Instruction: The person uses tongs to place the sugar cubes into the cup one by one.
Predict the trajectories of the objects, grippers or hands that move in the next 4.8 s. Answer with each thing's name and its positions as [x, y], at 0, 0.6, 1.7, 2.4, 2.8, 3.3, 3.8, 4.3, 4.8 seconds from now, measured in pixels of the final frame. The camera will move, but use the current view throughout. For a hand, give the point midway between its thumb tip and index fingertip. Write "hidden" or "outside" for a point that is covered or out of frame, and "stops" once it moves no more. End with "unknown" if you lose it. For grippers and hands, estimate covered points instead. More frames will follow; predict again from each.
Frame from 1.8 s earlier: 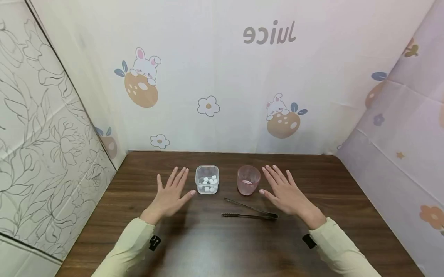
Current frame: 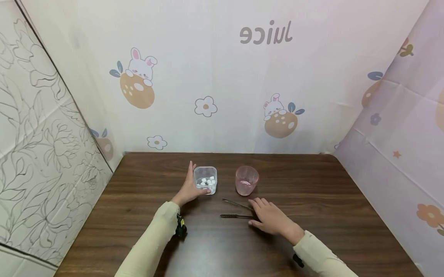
dark metal tongs: [244, 211] [245, 212] [239, 193] [227, 176] [219, 175] [214, 177] [210, 178] [210, 180] [214, 175]
right hand: [256, 213] [258, 217] [256, 199] [242, 175] [233, 177] [232, 176] [228, 175] [229, 176] [234, 173]

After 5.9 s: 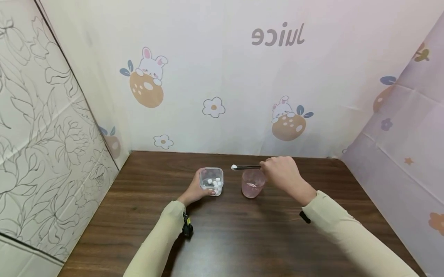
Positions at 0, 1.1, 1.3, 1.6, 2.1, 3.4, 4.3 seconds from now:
dark metal tongs: [254, 167] [267, 181] [264, 181] [260, 182] [258, 183] [261, 170] [226, 178]
white sugar cube: [234, 167] [250, 181] [249, 182] [248, 183] [247, 185] [246, 187] hidden
right hand: [277, 171] [289, 183] [287, 182] [282, 180] [279, 180] [288, 173] [246, 180]

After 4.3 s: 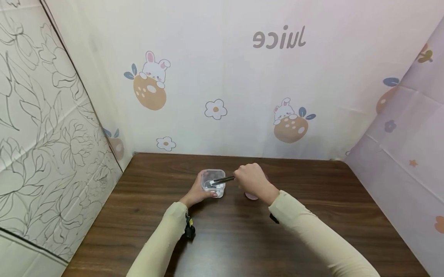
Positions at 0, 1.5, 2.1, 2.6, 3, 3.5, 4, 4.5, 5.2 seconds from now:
dark metal tongs: [228, 179] [217, 184] [224, 175] [236, 169] [248, 166] [267, 169] [274, 177] [269, 181] [261, 183]
white sugar cube: hidden [209, 183] [211, 177] [220, 170] [230, 167] [248, 167] [255, 176] [255, 181] [252, 184]
right hand: [247, 182] [235, 183] [246, 175] [260, 172] [272, 169] [287, 174] [295, 182] [291, 181] [280, 177]

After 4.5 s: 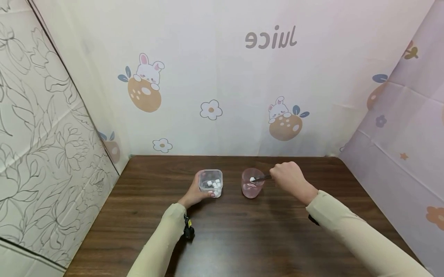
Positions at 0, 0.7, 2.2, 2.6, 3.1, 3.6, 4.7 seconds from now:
dark metal tongs: [265, 178] [257, 181] [240, 173] [228, 176] [219, 179] [217, 180] [215, 182]
right hand: [286, 178] [276, 174] [264, 174] [248, 177] [240, 178] [235, 177] [234, 179]

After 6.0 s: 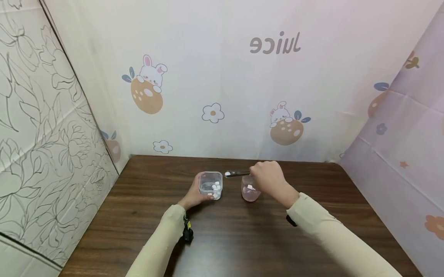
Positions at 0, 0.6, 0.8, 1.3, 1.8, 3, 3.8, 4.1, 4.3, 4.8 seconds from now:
dark metal tongs: [243, 173] [264, 172] [268, 173] [266, 182] [261, 186] [259, 185] [256, 172] [243, 174] [235, 176] [221, 183]
white sugar cube: [228, 174] [246, 172] [250, 173] [251, 182] [249, 186] [249, 189] [248, 193] stops
right hand: [265, 177] [284, 177] [288, 179] [286, 184] [281, 186] [276, 183] [279, 172] [263, 176] [256, 176] [240, 179]

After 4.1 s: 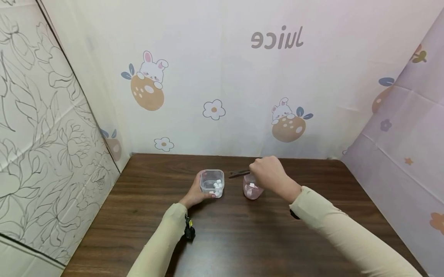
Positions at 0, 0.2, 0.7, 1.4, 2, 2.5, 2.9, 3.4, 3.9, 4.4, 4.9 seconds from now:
dark metal tongs: [244, 172] [236, 174] [223, 182] [219, 185] [218, 185] [219, 182] [225, 177] [233, 170] [249, 166] [268, 167] [269, 176]
white sugar cube: hidden hidden hidden hidden [215, 183] [213, 184] [215, 181] [221, 174] [234, 170] [252, 169] [256, 178]
right hand: [265, 175] [258, 175] [241, 177] [233, 179] [231, 180] [236, 176] [243, 172] [254, 170] [270, 168] [289, 168] [288, 177]

